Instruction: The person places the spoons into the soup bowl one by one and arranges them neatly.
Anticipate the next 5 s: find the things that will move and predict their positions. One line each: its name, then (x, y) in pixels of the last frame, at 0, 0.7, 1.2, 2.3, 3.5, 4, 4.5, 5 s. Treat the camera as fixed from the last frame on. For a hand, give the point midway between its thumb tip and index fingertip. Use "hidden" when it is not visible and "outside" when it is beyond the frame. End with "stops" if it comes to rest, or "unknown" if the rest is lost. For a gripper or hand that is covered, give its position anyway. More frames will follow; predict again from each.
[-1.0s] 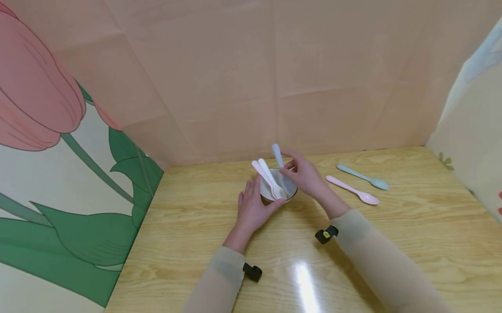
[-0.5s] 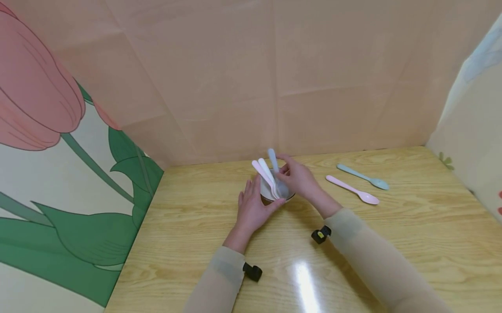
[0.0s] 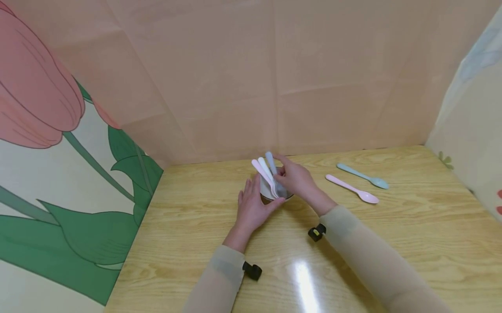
right hand: (283, 166) (282, 167) (282, 169) (300, 164) (338, 170) (354, 172) (357, 177) (360, 181)

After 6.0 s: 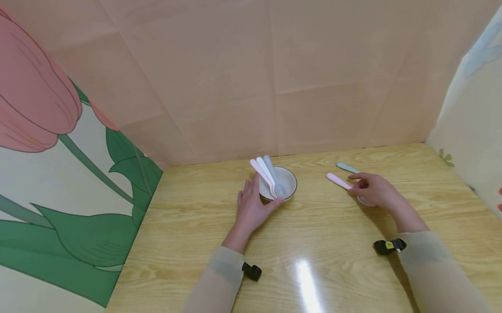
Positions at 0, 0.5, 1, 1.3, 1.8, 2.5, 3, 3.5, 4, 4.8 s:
pink plastic spoon: (351, 190) (351, 191) (350, 186) (348, 184) (345, 178) (334, 172) (319, 168) (301, 166) (289, 167) (279, 171)
right hand: (358, 184) (357, 187) (356, 183) (354, 180) (350, 175) (339, 167) (325, 165) (308, 162) (296, 162) (287, 166)

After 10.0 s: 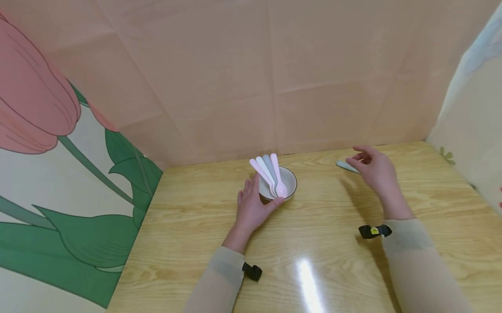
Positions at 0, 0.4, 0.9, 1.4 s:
right hand: (360, 153) (367, 157) (371, 164) (372, 169)

